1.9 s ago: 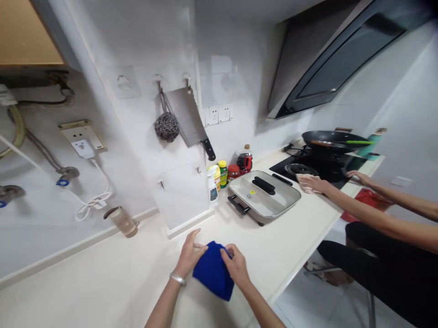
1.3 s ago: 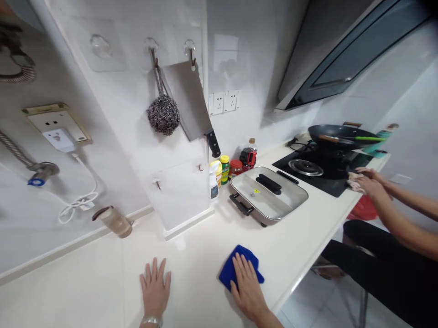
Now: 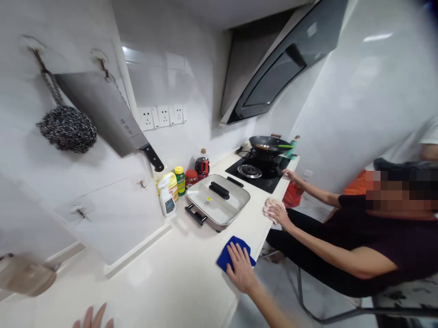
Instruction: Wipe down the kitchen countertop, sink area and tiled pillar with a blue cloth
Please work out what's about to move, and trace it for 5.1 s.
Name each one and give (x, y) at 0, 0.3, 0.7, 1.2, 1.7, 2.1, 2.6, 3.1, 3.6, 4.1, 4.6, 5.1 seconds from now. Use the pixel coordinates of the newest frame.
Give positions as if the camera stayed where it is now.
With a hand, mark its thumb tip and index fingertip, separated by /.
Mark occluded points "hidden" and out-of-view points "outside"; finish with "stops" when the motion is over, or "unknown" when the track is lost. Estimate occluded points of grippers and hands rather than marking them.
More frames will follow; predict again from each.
blue cloth: (235, 254) (240, 251) (200, 307) outside (88, 270) (83, 321) (163, 317) (171, 278) outside outside outside hidden
right hand: (227, 267)/(224, 248) (236, 260)/(237, 245) (195, 326)/(194, 298) outside (85, 284)/(81, 266) outside/(70, 324) outside/(150, 320) (168, 294)/(165, 271) outside outside outside unknown

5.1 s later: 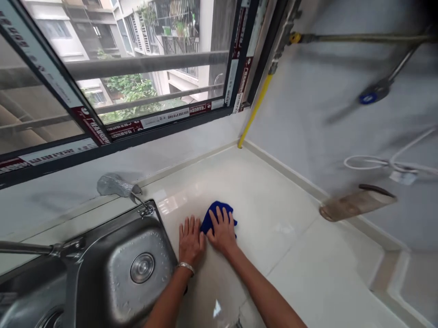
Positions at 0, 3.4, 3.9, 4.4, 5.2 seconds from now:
blue cloth: (218, 219) (187, 185) (209, 244) (176, 198) outside
right hand: (211, 230)/(211, 212) (181, 195)/(178, 182) (215, 269)/(198, 254) (171, 217)/(170, 205) outside

